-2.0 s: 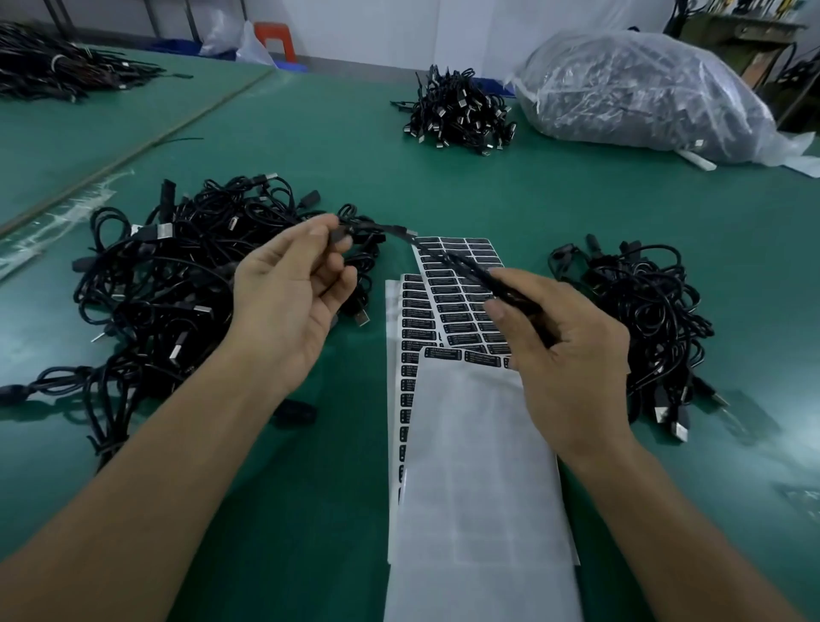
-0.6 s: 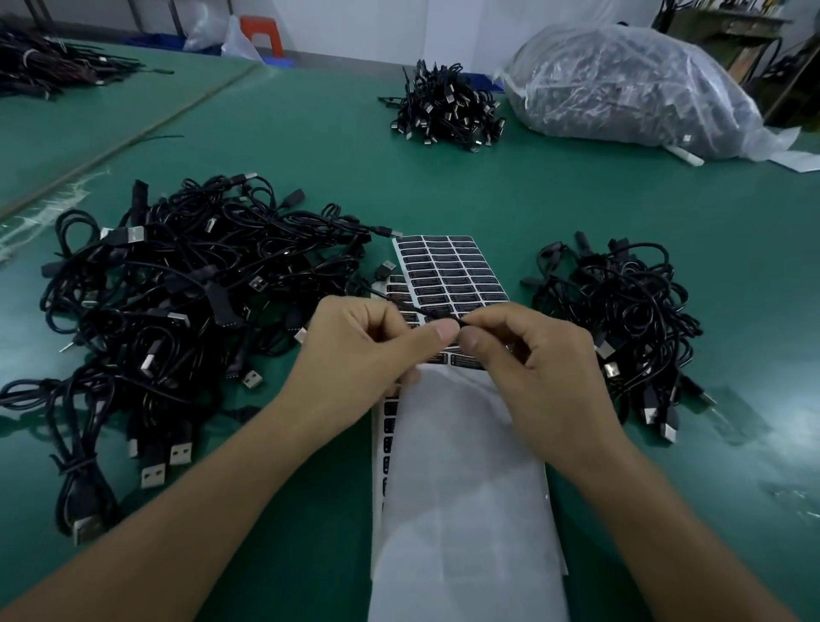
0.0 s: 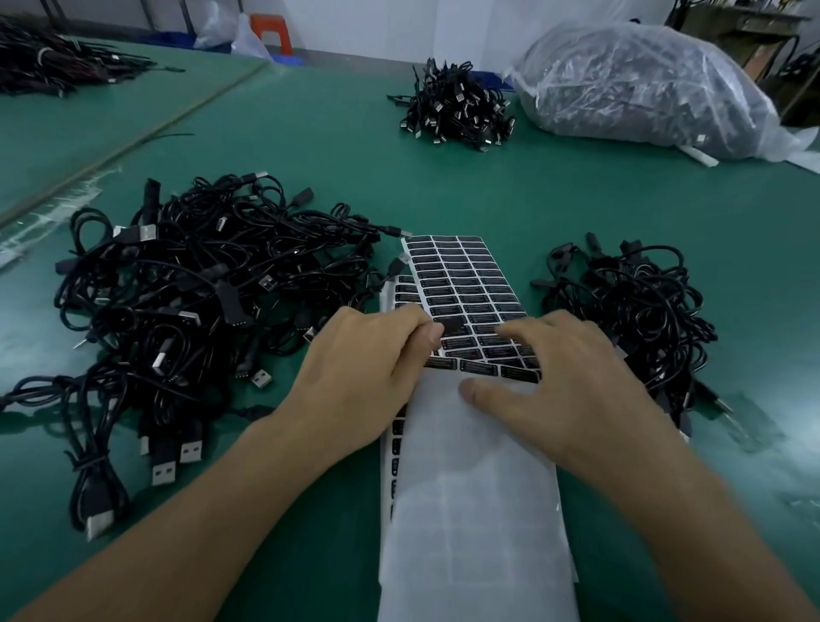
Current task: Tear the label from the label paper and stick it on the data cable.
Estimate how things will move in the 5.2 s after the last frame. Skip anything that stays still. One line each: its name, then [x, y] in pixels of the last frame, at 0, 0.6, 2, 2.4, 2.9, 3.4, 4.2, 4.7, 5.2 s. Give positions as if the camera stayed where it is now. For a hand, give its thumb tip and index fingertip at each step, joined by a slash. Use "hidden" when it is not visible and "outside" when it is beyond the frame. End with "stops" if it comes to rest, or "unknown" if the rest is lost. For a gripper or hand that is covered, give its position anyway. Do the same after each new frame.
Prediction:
black bundled USB cable: [446, 326] [439, 311] [435, 327] [435, 331] [442, 332] [434, 311] [410, 292] [413, 287] [473, 317]
white label backing paper: [471, 494] [457, 494] [443, 492] [440, 497] [428, 509] [445, 510] [462, 517] stops
small black label: [519, 373] [497, 353] hidden hidden hidden hidden [461, 351] [477, 332] [480, 311]
left hand: [435, 315]/[427, 355] [447, 311]/[417, 346] [473, 355]/[440, 352] [470, 362]/[425, 359] [479, 362]/[435, 361] [457, 358]/[402, 346] [442, 345]/[399, 336] [424, 303]/[420, 335] [457, 317]/[463, 334]
right hand: [462, 381]/[488, 321] [434, 389]/[488, 367] [470, 350]/[466, 374] [471, 356]/[460, 370] [467, 360]/[460, 386] [473, 355]/[471, 386] [443, 362]/[468, 361] [479, 337]/[475, 341] [482, 319]/[478, 318]

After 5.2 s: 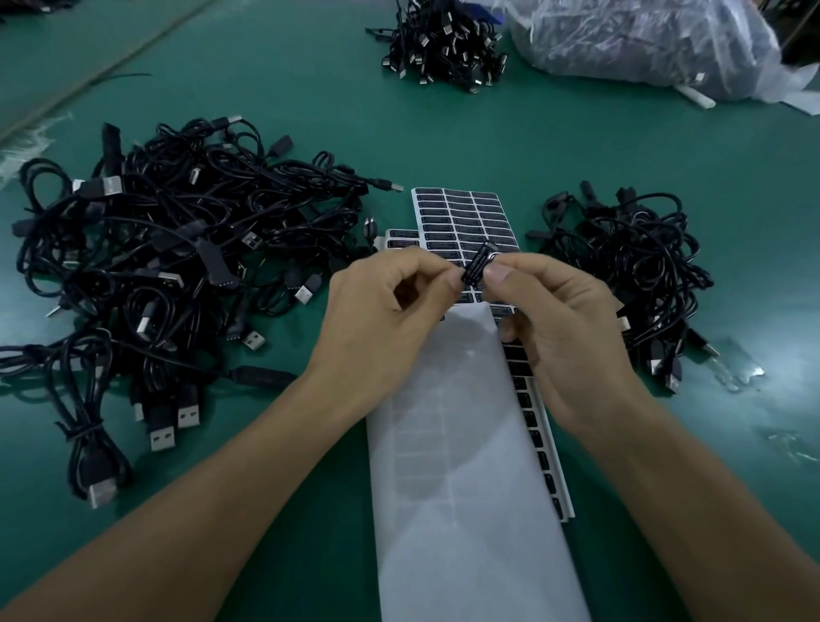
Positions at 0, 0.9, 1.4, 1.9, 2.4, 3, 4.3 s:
left hand: [455, 270]/[461, 288] [467, 301]/[477, 291] [470, 299]/[479, 287] [475, 303]/[483, 288] [471, 298]/[479, 287] [466, 289]/[472, 291] [465, 284]/[478, 275]

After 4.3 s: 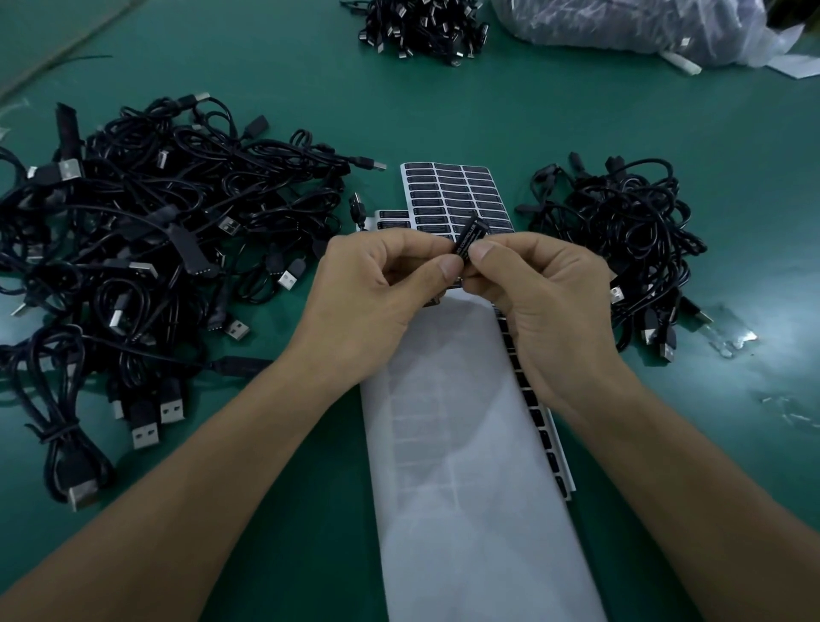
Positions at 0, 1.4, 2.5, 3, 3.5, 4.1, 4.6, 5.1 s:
black bundled USB cable: [468, 240] [472, 243] [466, 261] [474, 247] [472, 245] [478, 242] [519, 224] [723, 114]
small black label: [469, 237] [473, 239] [467, 259] [474, 245] [473, 242] [483, 220] hidden hidden
left hand: [453, 261]/[466, 250] [457, 270]/[471, 272] [471, 273]/[471, 277] [473, 270]/[470, 261] [461, 276]/[468, 247] [467, 233]/[463, 214] [462, 250]/[431, 261] [479, 387]/[468, 298]
right hand: [471, 249]/[467, 256] [458, 253]/[468, 261] [479, 230]/[466, 242] [477, 252]/[475, 212] [488, 241]/[493, 205] [418, 294]/[417, 293] [535, 188]/[533, 195] [693, 88]/[691, 61]

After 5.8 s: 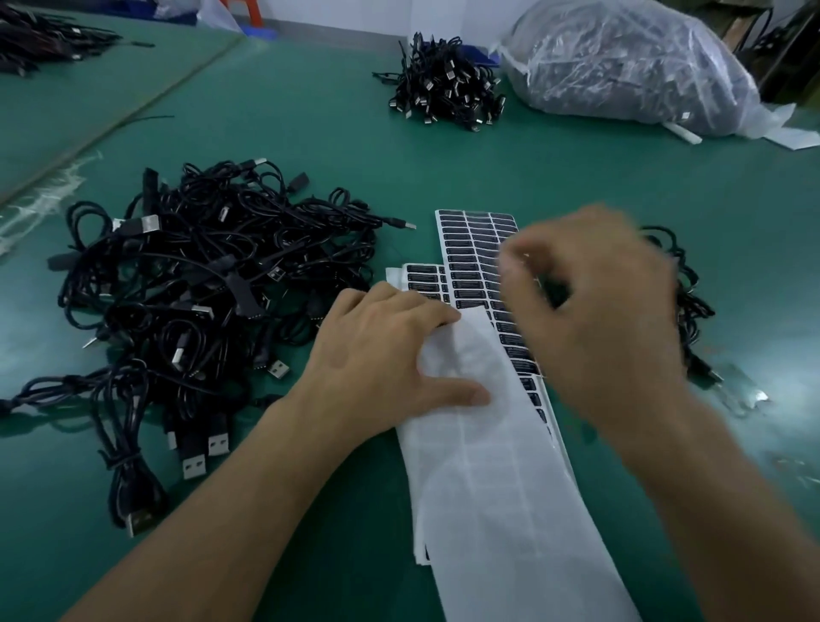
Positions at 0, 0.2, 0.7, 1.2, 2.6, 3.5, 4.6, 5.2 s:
black bundled USB cable: hidden hidden hidden hidden [458, 277] [488, 311] [362, 319] [414, 336]
white label backing paper: [500, 464] [491, 461] [479, 454] [477, 455] [495, 458] [495, 458] [492, 468] [492, 447]
left hand: [498, 392]/[461, 314] [455, 336]/[433, 312] [247, 286]/[251, 248] [274, 219]/[265, 228] [415, 254]/[405, 250] [479, 289]/[481, 268] [321, 202]/[359, 267] [414, 262]/[416, 311]
right hand: [509, 251]/[506, 255] [473, 327]/[465, 306] [497, 321]/[490, 309] [490, 323]/[482, 314] [521, 290]/[508, 278] [486, 304]/[482, 274] [443, 365]/[471, 317] [486, 303]/[506, 336]

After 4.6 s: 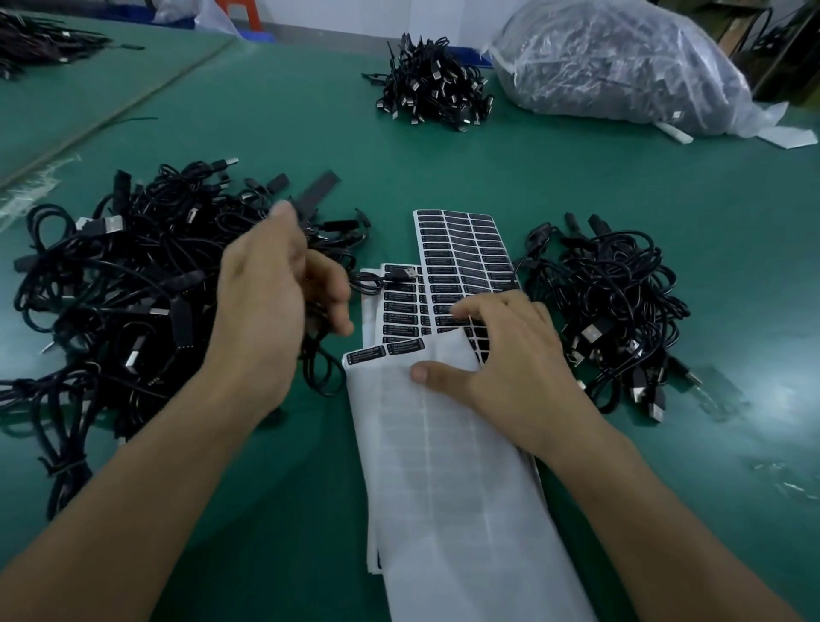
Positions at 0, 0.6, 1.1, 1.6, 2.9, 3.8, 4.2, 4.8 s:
black bundled USB cable: [320, 321] [378, 338] [397, 283] [394, 281] [387, 370] [390, 373] [398, 386] [403, 394]
white label backing paper: [455, 475] [453, 453] [437, 470] [413, 477] [450, 487] [494, 512] stops
small black label: [406, 346] [406, 346] [425, 322] hidden [429, 327] [439, 310] [450, 277] [451, 282]
left hand: [278, 202]/[313, 268] [378, 263]/[380, 313] [454, 332]/[398, 320] [443, 329]/[394, 327] [428, 314]/[365, 313] [417, 269]/[402, 310] [402, 273]/[430, 336] [421, 285]/[395, 342]
right hand: [408, 368]/[443, 319] [453, 305]/[474, 338] [449, 305]/[469, 352] [445, 312]/[448, 354] [428, 334]/[440, 328] [445, 317]/[440, 316] [464, 285]/[463, 278] [464, 290]/[458, 283]

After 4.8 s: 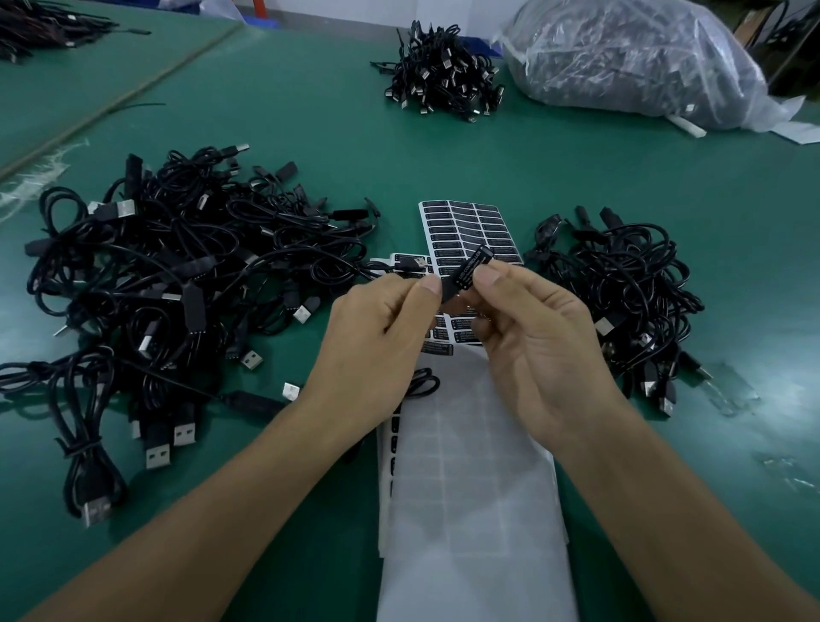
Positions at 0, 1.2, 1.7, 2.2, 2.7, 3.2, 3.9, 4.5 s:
black bundled USB cable: [415, 382] [407, 404] stops
small black label: [473, 267] [458, 281] stops
left hand: [435, 273]/[407, 331] [458, 317]/[462, 315] [458, 318]/[462, 313] [456, 319]/[464, 313] [459, 321]/[463, 320] [448, 307]/[459, 319] [450, 307]/[460, 317] [452, 312]/[468, 315]
right hand: [479, 278]/[472, 272] [462, 281]/[456, 286] [465, 282]/[453, 289] [462, 282]/[458, 285] [463, 281]/[457, 284] [459, 285]/[452, 286] stops

